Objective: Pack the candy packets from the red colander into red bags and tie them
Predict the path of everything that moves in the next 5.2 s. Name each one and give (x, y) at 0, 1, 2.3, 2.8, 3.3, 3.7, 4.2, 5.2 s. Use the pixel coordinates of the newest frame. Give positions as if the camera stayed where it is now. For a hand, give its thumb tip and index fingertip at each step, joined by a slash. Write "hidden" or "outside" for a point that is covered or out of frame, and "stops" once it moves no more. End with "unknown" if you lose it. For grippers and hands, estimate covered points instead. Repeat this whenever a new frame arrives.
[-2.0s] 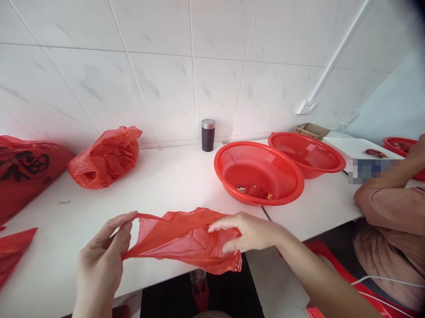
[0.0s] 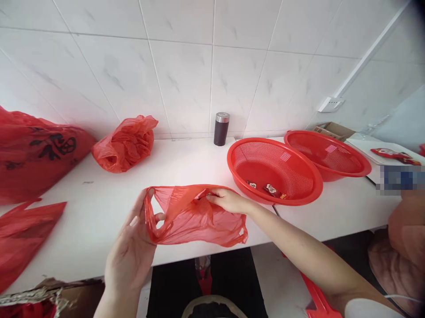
small red plastic bag: (196, 216) (203, 204) (207, 190) (207, 191) (207, 192) (205, 192) (202, 193) (199, 191)
red, yellow and white candy packet: hidden (206, 193) (203, 178) (204, 179) (202, 181) (199, 178) (195, 181) (195, 181)
left hand: (135, 216)/(146, 194) (175, 203)/(183, 182) (186, 192)/(192, 180) (187, 196)/(193, 182) (197, 187)/(198, 190) (194, 184)/(197, 186) (191, 181)/(189, 167) (189, 178)/(188, 170)
right hand: (207, 197)/(199, 198) (202, 205)/(200, 190) (210, 170)/(211, 168) (212, 169)/(213, 169) (209, 170)/(210, 170) (203, 176)/(206, 169) (200, 181)/(200, 171) (253, 194)/(247, 187)

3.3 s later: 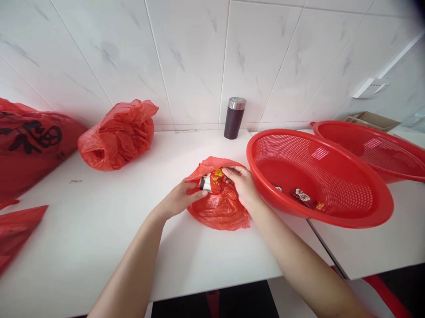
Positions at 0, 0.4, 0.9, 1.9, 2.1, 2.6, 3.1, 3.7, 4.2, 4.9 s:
red, yellow and white candy packet: (212, 182) (209, 178) (203, 181) stops
dark red and white candy packet: (278, 189) (278, 189) (278, 189) (272, 187) (283, 169) (215, 211) stops
left hand: (209, 192)/(209, 195) (204, 186)/(207, 189) (199, 183)/(196, 164) (197, 179)/(196, 168) stops
right hand: (223, 169)/(224, 168) (215, 176)/(219, 166) (211, 182)/(211, 169) (280, 201)/(270, 191) (284, 177)/(276, 168) (237, 164)/(225, 151) (281, 192)/(286, 190) (271, 180)/(270, 171) (269, 190)/(270, 186) (268, 152)/(258, 147)

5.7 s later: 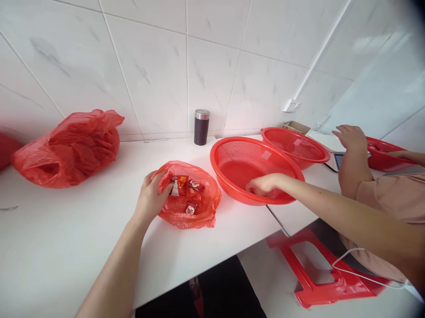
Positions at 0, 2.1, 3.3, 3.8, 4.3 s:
small red plastic bag: (188, 195) (182, 196) (159, 169) (159, 186) (148, 177)
red and gold candy packet: (256, 192) (200, 200) hidden hidden hidden
left hand: (170, 184)/(166, 171) (153, 177)/(154, 179) (74, 96)/(83, 88) (92, 105)/(105, 91) (20, 68)/(57, 75)
right hand: (253, 200)/(252, 197) (269, 213)/(252, 208) (221, 127)/(216, 131) (211, 129)/(207, 132) (212, 107)/(206, 113)

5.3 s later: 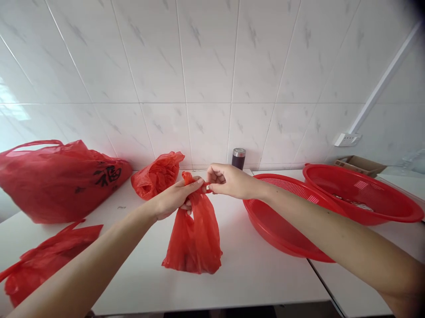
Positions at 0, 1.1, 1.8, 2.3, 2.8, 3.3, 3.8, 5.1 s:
small red plastic bag: (194, 231) (203, 206) (197, 243) (197, 229) (198, 228) (198, 228) (196, 224) hidden
left hand: (205, 179)/(201, 195) (176, 210)/(172, 224) (192, 215)/(197, 211) (180, 219)/(192, 207) (183, 216)/(192, 208) (183, 217)/(192, 208) (184, 210)/(187, 202) unknown
right hand: (211, 189)/(211, 184) (235, 178)/(242, 185) (206, 231)/(213, 227) (217, 223)/(224, 224) (218, 224)/(219, 224) (218, 225)/(218, 224) (217, 224)/(220, 224) (218, 225)/(221, 222)

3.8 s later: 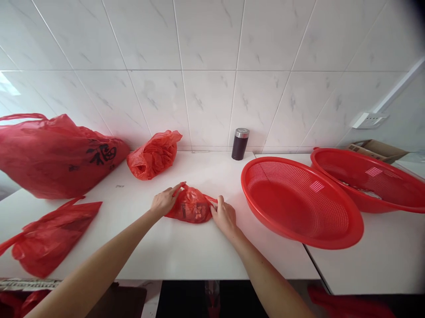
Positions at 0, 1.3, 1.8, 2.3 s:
small red plastic bag: (191, 205) hidden (73, 228) (73, 228)
bundle of red plastic bags: (153, 155) (153, 155) (153, 155) (169, 154)

